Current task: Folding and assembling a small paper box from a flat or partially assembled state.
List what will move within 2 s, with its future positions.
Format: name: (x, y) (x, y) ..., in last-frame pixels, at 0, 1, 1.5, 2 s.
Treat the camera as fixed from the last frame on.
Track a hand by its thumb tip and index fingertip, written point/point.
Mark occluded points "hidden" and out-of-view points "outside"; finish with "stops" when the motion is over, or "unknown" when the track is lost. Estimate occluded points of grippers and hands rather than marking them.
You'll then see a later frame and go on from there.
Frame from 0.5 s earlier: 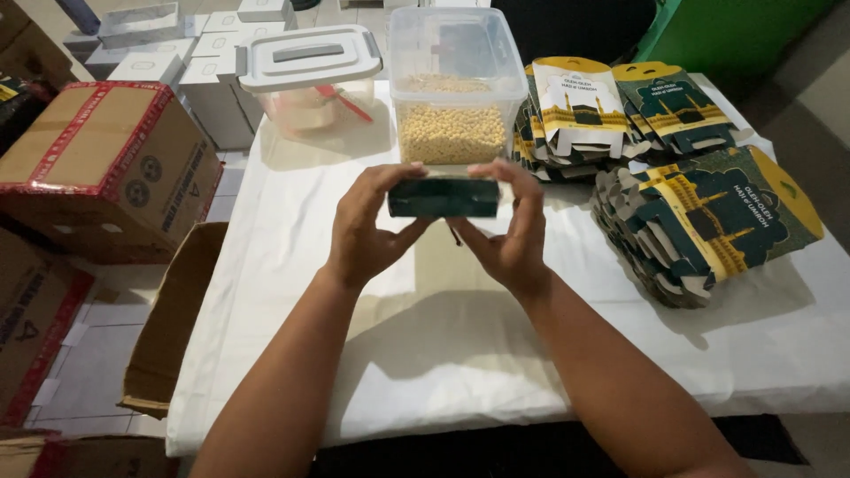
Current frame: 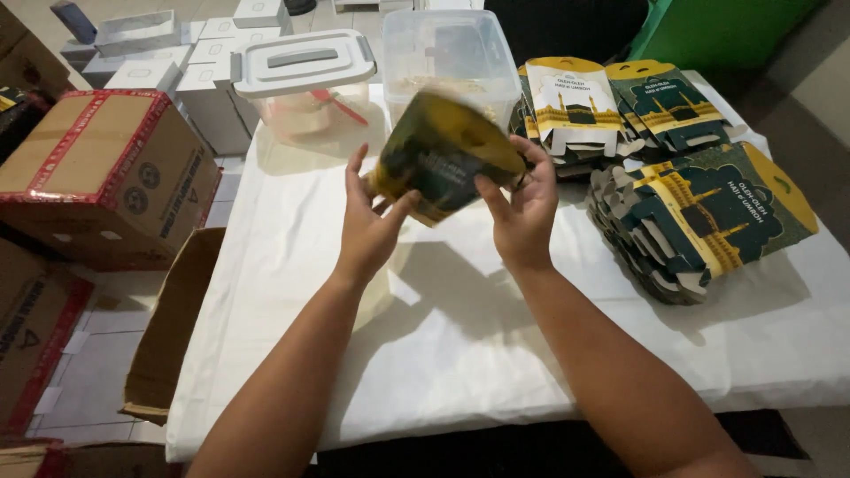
green and yellow paper box: (445, 157) (437, 210) (421, 209) (424, 208)
left hand: (418, 197)/(363, 149) (443, 231)/(426, 164) (437, 238)/(414, 165) (390, 194)/(393, 165)
right hand: (478, 179)/(513, 141) (470, 212)/(457, 205) (458, 206)/(451, 190) (452, 204)/(474, 169)

